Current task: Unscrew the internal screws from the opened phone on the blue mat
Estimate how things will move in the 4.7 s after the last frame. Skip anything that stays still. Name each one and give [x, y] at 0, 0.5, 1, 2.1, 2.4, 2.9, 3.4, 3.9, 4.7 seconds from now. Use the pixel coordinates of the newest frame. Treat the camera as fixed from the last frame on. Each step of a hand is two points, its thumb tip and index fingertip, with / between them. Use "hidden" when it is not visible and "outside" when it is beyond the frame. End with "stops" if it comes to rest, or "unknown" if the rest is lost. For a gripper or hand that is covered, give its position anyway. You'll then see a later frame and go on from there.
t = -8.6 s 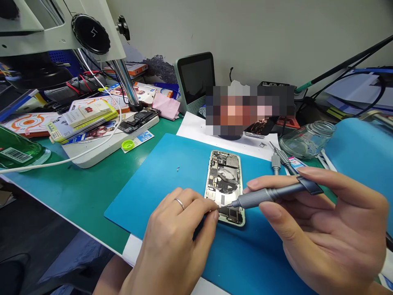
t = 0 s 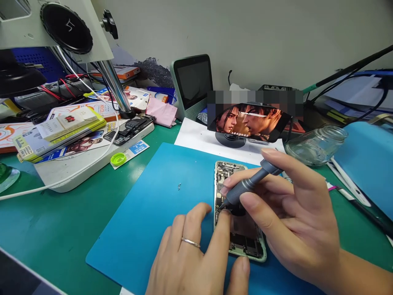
grey precision screwdriver: [249, 184] [251, 190] [259, 184] [215, 140] [207, 140] [277, 174] [286, 215] [283, 211] [283, 215]
right hand: [244, 195]/[263, 152] [249, 201]/[270, 156] [252, 194]/[279, 150] [211, 145]/[216, 120] [204, 145]/[207, 120] [269, 174]/[297, 139] [301, 215]/[308, 176] [287, 211]/[300, 178] [285, 214]/[294, 178]

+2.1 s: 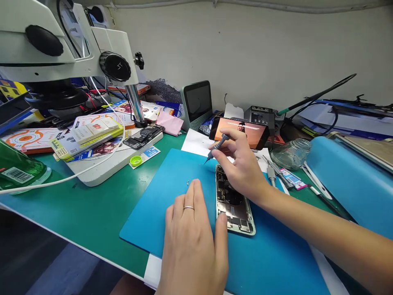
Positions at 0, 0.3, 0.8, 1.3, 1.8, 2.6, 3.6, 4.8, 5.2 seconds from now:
grey precision screwdriver: [217, 147] [211, 147] [258, 168] [263, 193] stops
left hand: [215, 211]/[201, 181] [215, 212]/[201, 181] [210, 211]/[212, 190] [226, 216]/[231, 206] [226, 218]/[234, 217] [227, 219]/[230, 223] [221, 217]/[231, 221] [223, 219]/[233, 226] [223, 219]/[232, 228]
right hand: [214, 151]/[217, 132] [208, 150]/[210, 132] [253, 168]/[268, 147] [271, 191]/[275, 169] [264, 192]/[271, 171] [263, 192]/[268, 171] [265, 190]/[270, 169] [263, 191]/[271, 170] [265, 193]/[274, 169]

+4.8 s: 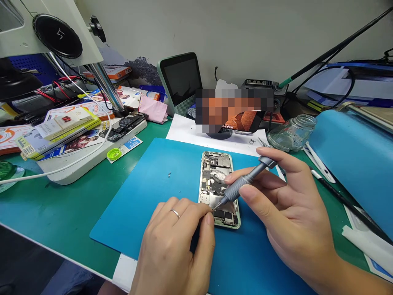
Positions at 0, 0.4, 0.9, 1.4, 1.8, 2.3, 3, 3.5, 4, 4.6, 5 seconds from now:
left hand: [202, 212]/[213, 219] [202, 212]/[212, 221] [200, 215]/[213, 215] [202, 212]/[213, 218] [202, 212]/[213, 218] [202, 213]/[212, 219] [202, 212]/[213, 215] [203, 214]/[214, 217] [203, 213]/[214, 211] [203, 214]/[213, 207] [202, 212]/[212, 207]
right hand: [243, 181]/[256, 153] [246, 182]/[259, 152] [245, 180]/[259, 153] [242, 180]/[257, 153] [242, 180]/[256, 154] [243, 181]/[257, 152] [245, 183]/[262, 152] [247, 182]/[264, 152] [243, 181]/[259, 152] [245, 179]/[260, 151] [246, 176]/[261, 149]

